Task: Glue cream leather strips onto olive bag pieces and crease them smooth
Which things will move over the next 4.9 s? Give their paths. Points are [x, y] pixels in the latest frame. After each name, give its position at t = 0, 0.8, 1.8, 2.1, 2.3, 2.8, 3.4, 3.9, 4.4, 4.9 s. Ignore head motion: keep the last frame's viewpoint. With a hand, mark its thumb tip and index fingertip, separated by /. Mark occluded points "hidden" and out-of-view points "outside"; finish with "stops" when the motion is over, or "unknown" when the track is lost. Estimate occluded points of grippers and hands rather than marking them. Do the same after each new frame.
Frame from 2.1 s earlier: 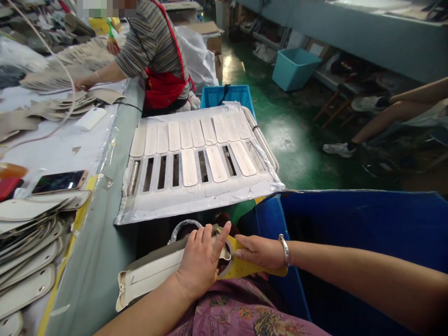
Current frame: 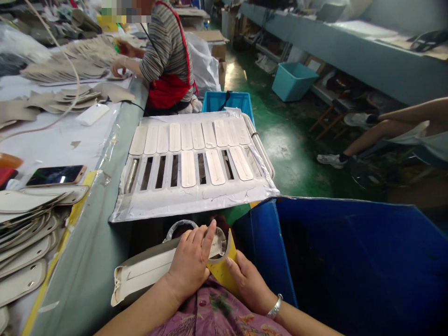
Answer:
yellow plastic creasing tool: [227, 271] [227, 262] [239, 264] [254, 237] [239, 226] [232, 221] [246, 227] [236, 211] [211, 217] [167, 238]
left hand: [203, 259]/[215, 223] [207, 258]/[214, 223] [224, 265]/[214, 226] [216, 272]/[210, 229] [214, 271]/[212, 231] [216, 271]/[214, 231] [217, 265]/[214, 231] [216, 264]/[214, 232] [207, 284]/[199, 238] [94, 277]/[126, 253]
right hand: [226, 256]/[223, 258] [226, 252]/[225, 256] [225, 246]/[230, 253] [244, 234]/[243, 228] [226, 218]/[227, 210] [219, 213]/[219, 209] [232, 221]/[235, 214] [227, 203]/[229, 200] [197, 208]/[200, 214] [152, 232]/[160, 233]

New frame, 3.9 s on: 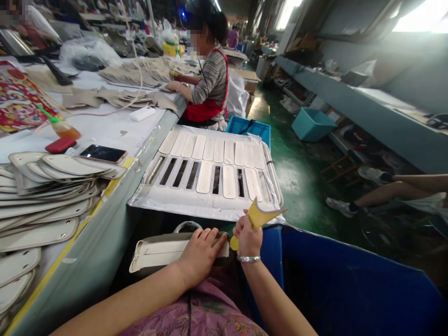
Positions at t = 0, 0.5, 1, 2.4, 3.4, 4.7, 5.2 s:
olive handbag body with cream bottom: [177, 252] [174, 255] [181, 257] [185, 244] [171, 256] [181, 251] [188, 249]
yellow plastic creasing tool: [252, 222] [233, 220] [186, 230] [144, 227] [192, 247] [112, 303] [125, 299]
left hand: [222, 266]/[226, 237] [214, 279]/[216, 237] [126, 243]/[148, 233] [129, 250]/[144, 246] [126, 241]/[145, 236] [129, 227]/[158, 232] [141, 228]/[158, 233]
right hand: [246, 213]/[246, 212] [224, 209]/[222, 215] [175, 221]/[180, 224] [119, 240]/[137, 234] [184, 239]/[190, 244] [114, 291]/[113, 301] [128, 286]/[122, 305]

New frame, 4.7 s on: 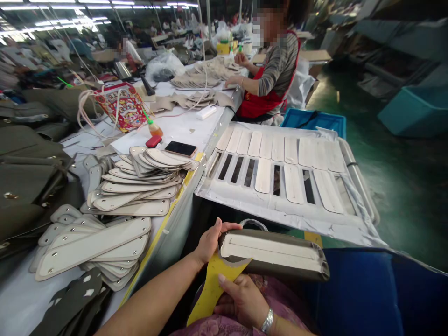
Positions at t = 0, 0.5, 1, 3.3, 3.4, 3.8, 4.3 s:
olive handbag body with cream bottom: [273, 255] [281, 254] [283, 256] [267, 257] [275, 264] [268, 263] [271, 257]
yellow plastic creasing tool: [214, 285] [225, 285] [231, 286] [213, 223] [252, 225] [350, 229] [300, 222]
left hand: [218, 218]/[240, 227] [231, 221]/[242, 229] [246, 227]/[241, 234] [216, 248]/[222, 231] [217, 247]/[223, 231] [223, 239]/[231, 230] [227, 237]/[232, 229]
right hand: [218, 275]/[211, 282] [230, 275]/[219, 289] [234, 275]/[228, 282] [202, 225]/[202, 220] unknown

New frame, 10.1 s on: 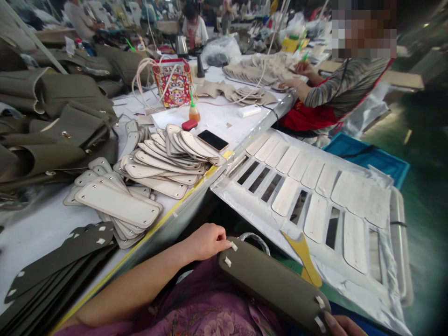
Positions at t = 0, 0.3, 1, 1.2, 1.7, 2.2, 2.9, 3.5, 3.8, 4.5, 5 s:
olive handbag body with cream bottom: [262, 297] [262, 297] [281, 267] [283, 269] [285, 269] [285, 264] [288, 266] [276, 303] [273, 267] [252, 291] [258, 297]
olive base panel with studs and cream backing: [274, 285] [273, 282] [270, 280] [271, 283] [275, 285] [279, 283] [281, 284] [283, 288] [276, 281] [268, 281] [270, 283]
left hand: [233, 243]/[223, 248] [233, 242]/[223, 247] outside/[341, 303] outside/[335, 302] [320, 331]/[332, 305] outside/[326, 291] [313, 333]/[322, 295] [243, 257]/[239, 231] [232, 253]/[236, 236] [230, 252]/[235, 236] [231, 271]/[233, 235]

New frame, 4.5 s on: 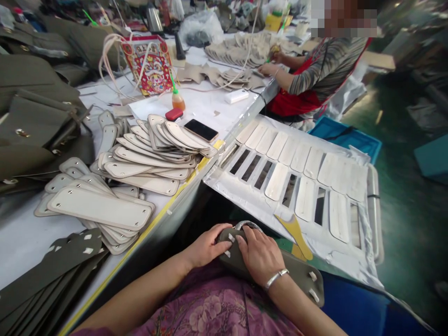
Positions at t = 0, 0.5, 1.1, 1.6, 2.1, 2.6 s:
olive handbag body with cream bottom: [255, 277] [261, 282] [263, 275] [258, 281] [268, 290] [290, 303]
olive base panel with studs and cream backing: [270, 265] [272, 267] [266, 259] [260, 261] [271, 269] [276, 270]
left hand: [230, 243]/[235, 226] [234, 261]/[233, 226] [237, 254]/[236, 224] [236, 254]/[231, 226] [242, 259]/[243, 225] [293, 312]/[313, 260]
right hand: [241, 234]/[243, 228] [240, 253]/[245, 231] [273, 251]/[268, 241] [261, 268]/[268, 238] [311, 285]/[315, 251] unknown

